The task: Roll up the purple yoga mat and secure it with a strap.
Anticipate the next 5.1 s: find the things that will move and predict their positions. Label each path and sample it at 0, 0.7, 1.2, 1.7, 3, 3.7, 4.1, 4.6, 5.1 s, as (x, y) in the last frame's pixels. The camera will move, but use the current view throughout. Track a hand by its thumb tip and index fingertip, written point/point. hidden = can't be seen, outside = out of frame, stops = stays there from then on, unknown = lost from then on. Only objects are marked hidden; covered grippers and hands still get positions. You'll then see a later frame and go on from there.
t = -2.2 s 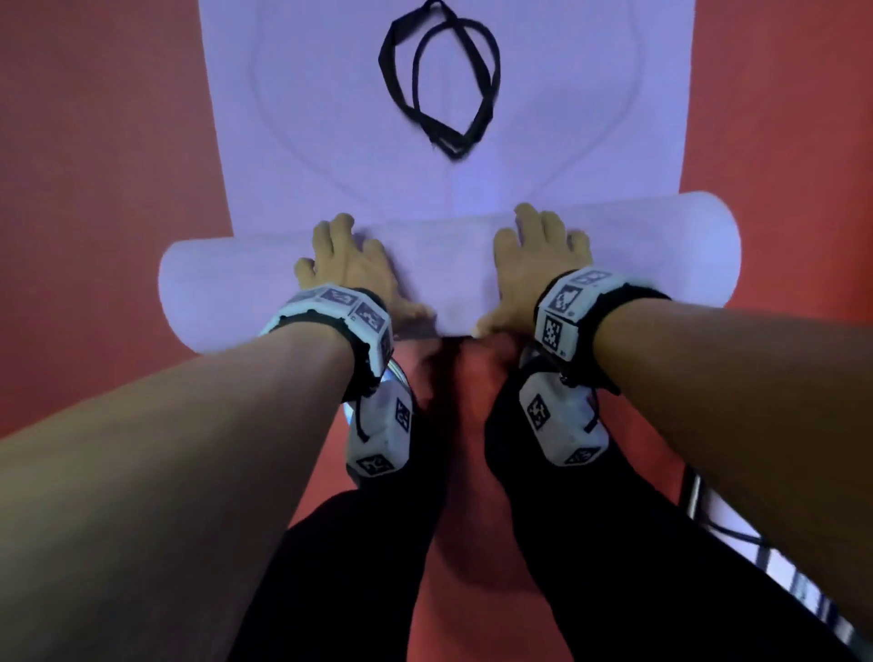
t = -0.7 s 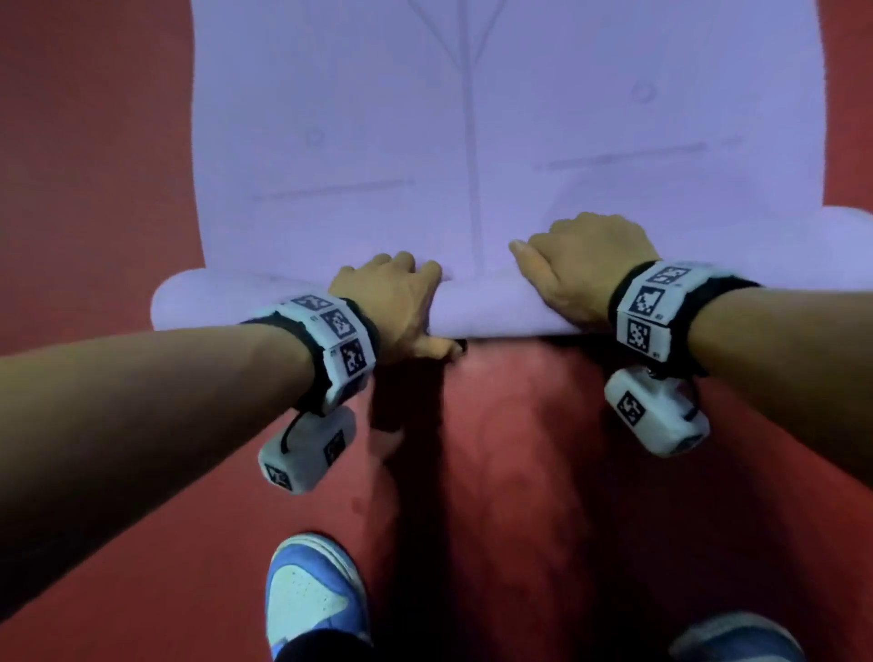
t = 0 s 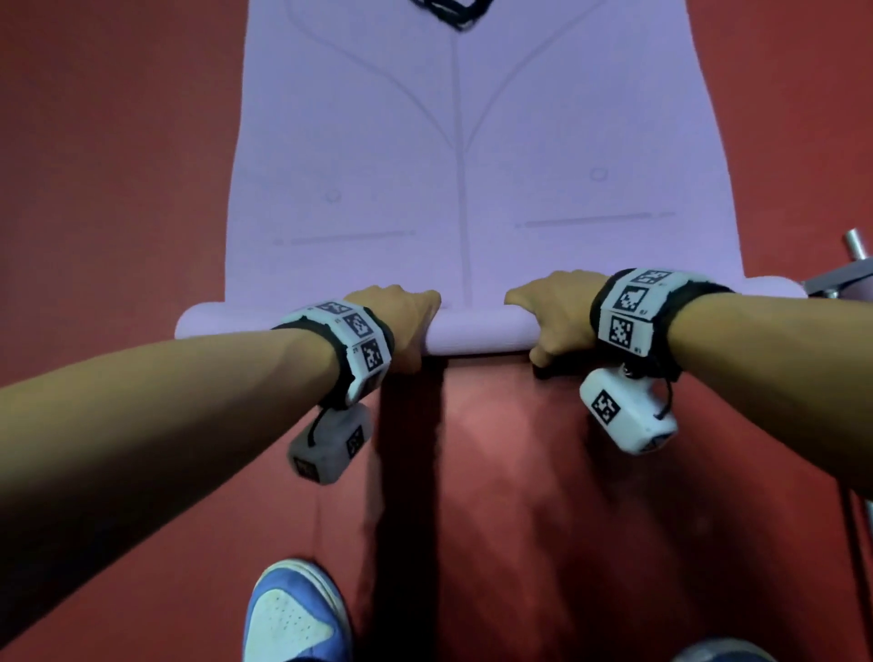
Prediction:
purple yoga mat: (471, 225) (458, 246) (462, 238) (454, 231) (450, 258) (446, 239) (446, 207) (447, 233) (447, 303)
left hand: (418, 358)/(427, 322) (407, 405)/(420, 349) (401, 404)/(427, 340) (398, 369)/(415, 321) (380, 408)/(425, 339) (383, 332)/(414, 303) (438, 346)/(412, 264) (359, 359)/(367, 334) (390, 381)/(417, 314)
right hand: (533, 369)/(515, 324) (505, 408)/(493, 353) (517, 404)/(499, 334) (513, 382)/(506, 311) (503, 426)/(489, 342) (462, 383)/(470, 302) (457, 262)/(465, 243) (496, 352)/(479, 286) (493, 395)/(473, 323)

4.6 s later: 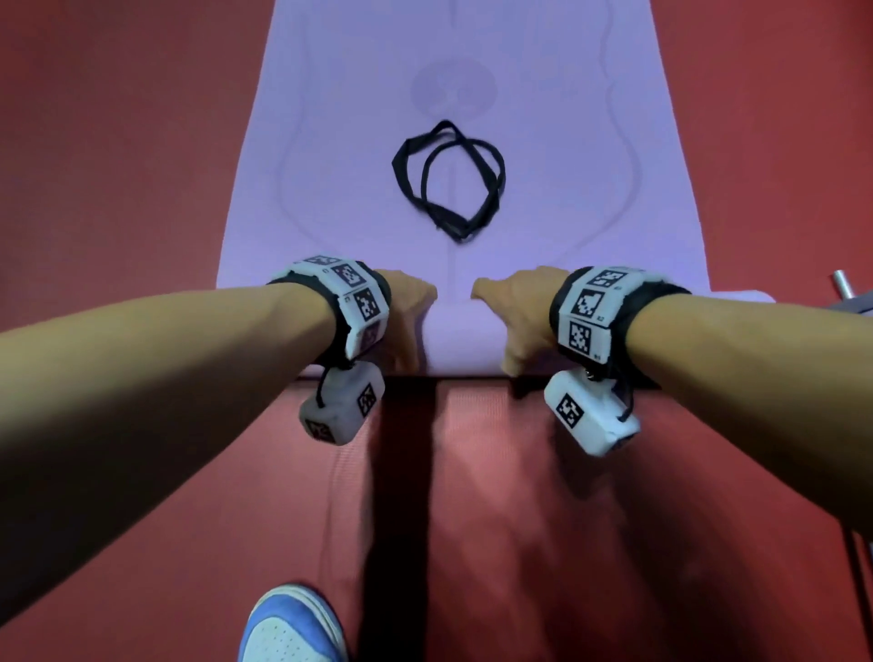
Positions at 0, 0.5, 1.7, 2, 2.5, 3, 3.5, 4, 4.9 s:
purple yoga mat: (461, 259) (459, 327) (452, 282) (452, 229) (453, 236) (456, 225) (462, 286) (456, 245) (472, 257)
wide black loop strap: (446, 180) (446, 180) (413, 208) (464, 281) (437, 495) stops
thin black loop strap: (464, 184) (464, 184) (434, 222) (442, 285) (423, 478) stops
left hand: (370, 379)/(379, 355) (401, 402)/(428, 337) (410, 378)/(418, 310) (418, 375)/(429, 296) (419, 316)/(411, 258) (406, 338)/(410, 267) (393, 409)/(418, 357) (424, 257)/(415, 252) (435, 409)/(454, 339)
right hand: (506, 376)/(490, 312) (504, 418)/(483, 347) (464, 256)/(466, 260) (494, 343)/(504, 330) (480, 323)/(461, 304) (504, 337)/(503, 258) (506, 408)/(485, 335) (487, 367)/(492, 273) (511, 406)/(497, 349)

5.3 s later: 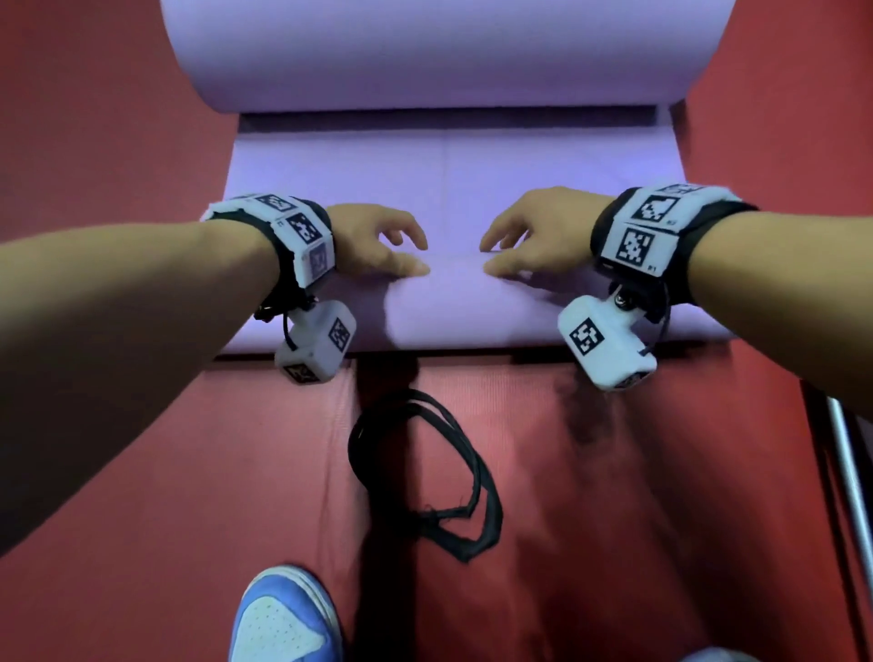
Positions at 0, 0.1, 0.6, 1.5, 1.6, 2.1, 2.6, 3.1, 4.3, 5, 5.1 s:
purple yoga mat: (457, 205) (453, 200) (461, 191) (471, 192) (472, 191) (456, 217) (451, 202) (462, 230) (471, 221) (470, 184) (473, 188)
left hand: (426, 268)/(426, 248) (422, 238)/(418, 238) (426, 339)/(440, 248) (408, 353)/(432, 251) (409, 344)/(435, 255) (436, 366)/(443, 321) (442, 266)/(425, 245) (387, 346)/(424, 276) (442, 360)/(434, 315) (450, 329)/(431, 207) (431, 328)/(434, 208)
right hand: (479, 281)/(481, 256) (473, 326)/(490, 256) (482, 319)/(487, 239) (468, 355)/(470, 257) (473, 362)/(479, 250) (514, 360)/(478, 276) (504, 340)/(482, 231) (479, 360)/(472, 284) (507, 333)/(500, 267) (478, 248)/(519, 199) (498, 302)/(517, 193)

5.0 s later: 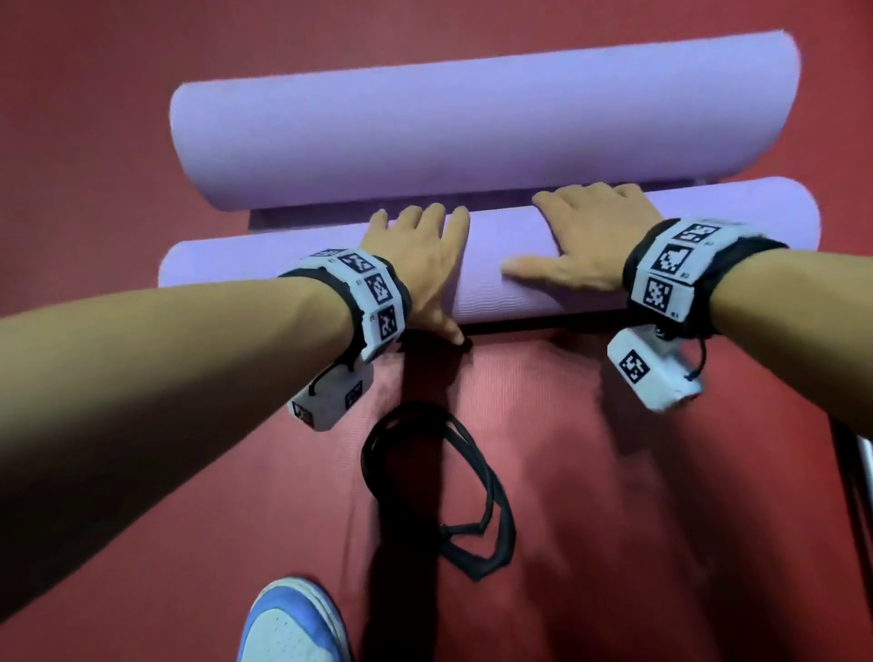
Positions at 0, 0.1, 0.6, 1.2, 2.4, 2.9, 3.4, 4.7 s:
purple yoga mat: (491, 198) (493, 202) (495, 228) (484, 196) (487, 212) (493, 200) (490, 197) (483, 247)
left hand: (466, 341)/(450, 219) (447, 340)/(453, 221) (438, 362)/(450, 283) (411, 314)/(409, 216) (396, 296)/(434, 225) (437, 279)/(430, 106) (415, 208)/(434, 160) (420, 283)/(384, 192)
right hand: (498, 262)/(539, 213) (516, 316)/(537, 208) (513, 330)/(524, 218) (526, 307)/(534, 201) (549, 290)/(527, 174) (529, 222)/(595, 65) (572, 172)/(593, 175) (400, 399)/(402, 370)

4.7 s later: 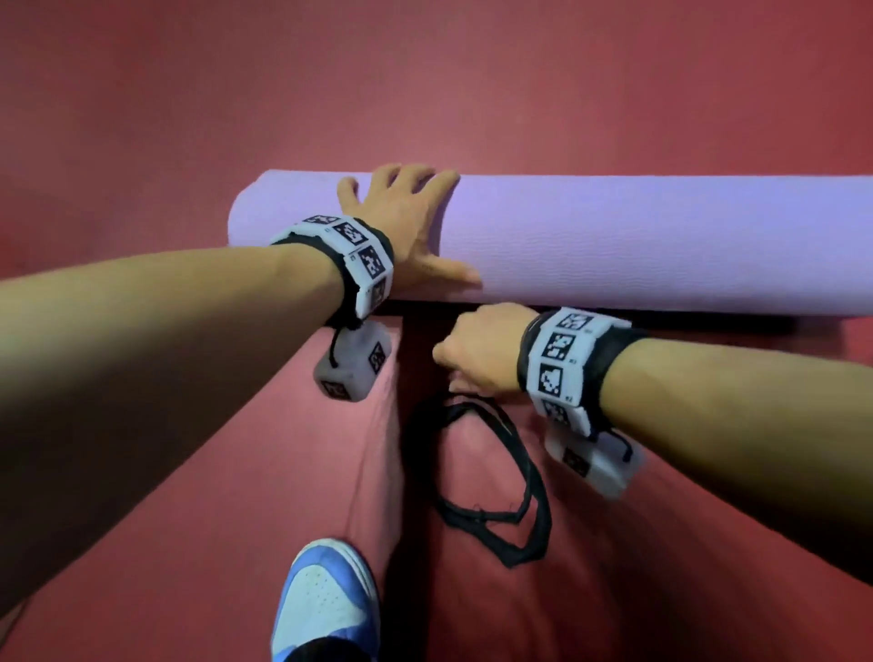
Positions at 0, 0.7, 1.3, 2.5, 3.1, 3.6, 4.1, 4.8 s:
purple yoga mat: (546, 242) (507, 236) outside hidden hidden hidden hidden hidden
wide black loop strap: (480, 478) (406, 262) hidden hidden hidden hidden hidden hidden
thin black loop strap: (468, 461) (393, 272) hidden hidden hidden hidden hidden hidden
left hand: (480, 272)/(451, 181) (323, 181)/(232, 222) unknown
right hand: (448, 384)/(451, 356) (422, 200)/(402, 201) unknown

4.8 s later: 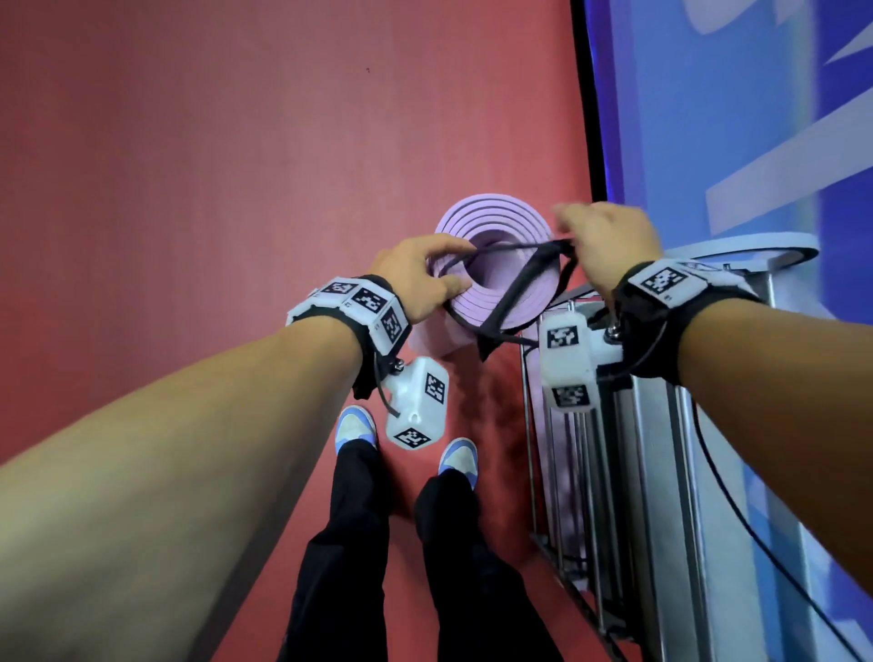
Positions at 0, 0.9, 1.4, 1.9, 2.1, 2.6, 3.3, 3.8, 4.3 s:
purple yoga mat: (494, 266) (484, 260) (468, 264) (476, 291) (492, 292) (501, 249) (482, 260) (487, 260) (478, 274)
wide black loop strap: (518, 293) (488, 282) (462, 283) (460, 344) (468, 343) (476, 294) (465, 319) (464, 331) (473, 335)
thin black loop strap: (498, 273) (482, 295) (452, 277) (452, 272) (460, 269) (478, 228) (449, 242) (447, 243) (443, 236)
left hand: (465, 277)/(470, 244) (455, 276)/(465, 250) (405, 280)/(424, 251) (413, 285)/(418, 290) (432, 291)/(426, 308) (430, 260)/(427, 273) (412, 285)/(408, 277) (419, 291)/(406, 296) (435, 226)/(427, 238)
right hand: (552, 205)/(558, 233) (510, 229)/(492, 203) (494, 199)/(496, 197) (516, 240)/(515, 240) (531, 241)/(519, 254) (489, 278)/(516, 257) (520, 353)/(512, 281) (508, 329)/(508, 324) (457, 234)/(476, 212)

